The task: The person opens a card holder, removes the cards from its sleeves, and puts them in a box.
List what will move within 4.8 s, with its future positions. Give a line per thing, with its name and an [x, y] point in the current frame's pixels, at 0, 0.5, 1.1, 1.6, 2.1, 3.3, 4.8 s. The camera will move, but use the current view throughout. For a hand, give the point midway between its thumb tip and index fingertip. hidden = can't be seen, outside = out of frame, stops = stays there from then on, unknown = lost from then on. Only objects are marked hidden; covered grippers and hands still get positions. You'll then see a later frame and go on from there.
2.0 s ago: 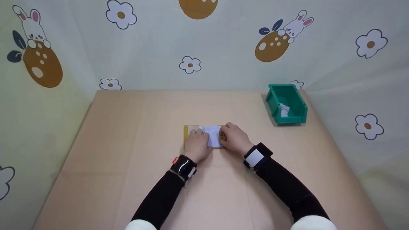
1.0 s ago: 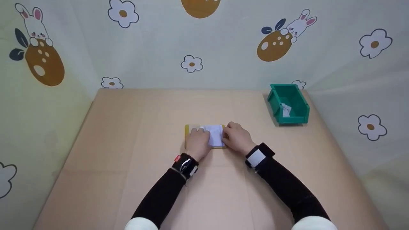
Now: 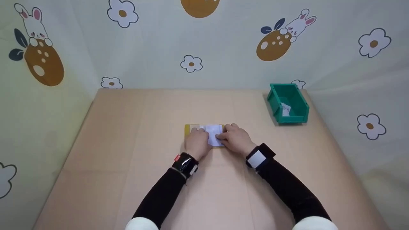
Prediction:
left hand: [206, 145] [205, 144] [205, 142] [199, 139] [188, 137] [190, 139] [202, 141]

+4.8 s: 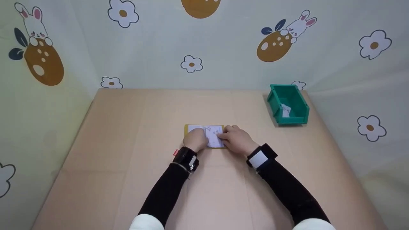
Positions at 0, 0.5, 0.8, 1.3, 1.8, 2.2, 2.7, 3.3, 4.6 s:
white card with cartoon print: [213, 136] [214, 136] [213, 136] [200, 135] [198, 134] [204, 122] [209, 120] [212, 122] [295, 105]
left hand: [202, 142] [200, 141] [199, 142] [188, 143] [186, 140] [192, 130] [196, 128] [199, 131] [176, 123]
right hand: [217, 140] [217, 140] [217, 140] [217, 140] [217, 140] [217, 140] [220, 126] [216, 126] [301, 108]

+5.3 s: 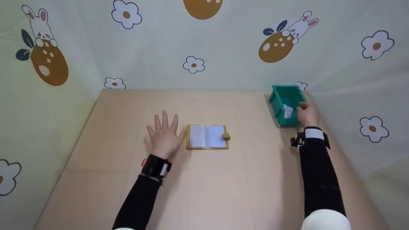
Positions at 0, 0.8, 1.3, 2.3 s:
left hand: [178, 123] [201, 141] stops
right hand: [298, 106] [223, 142] [220, 146] [215, 146]

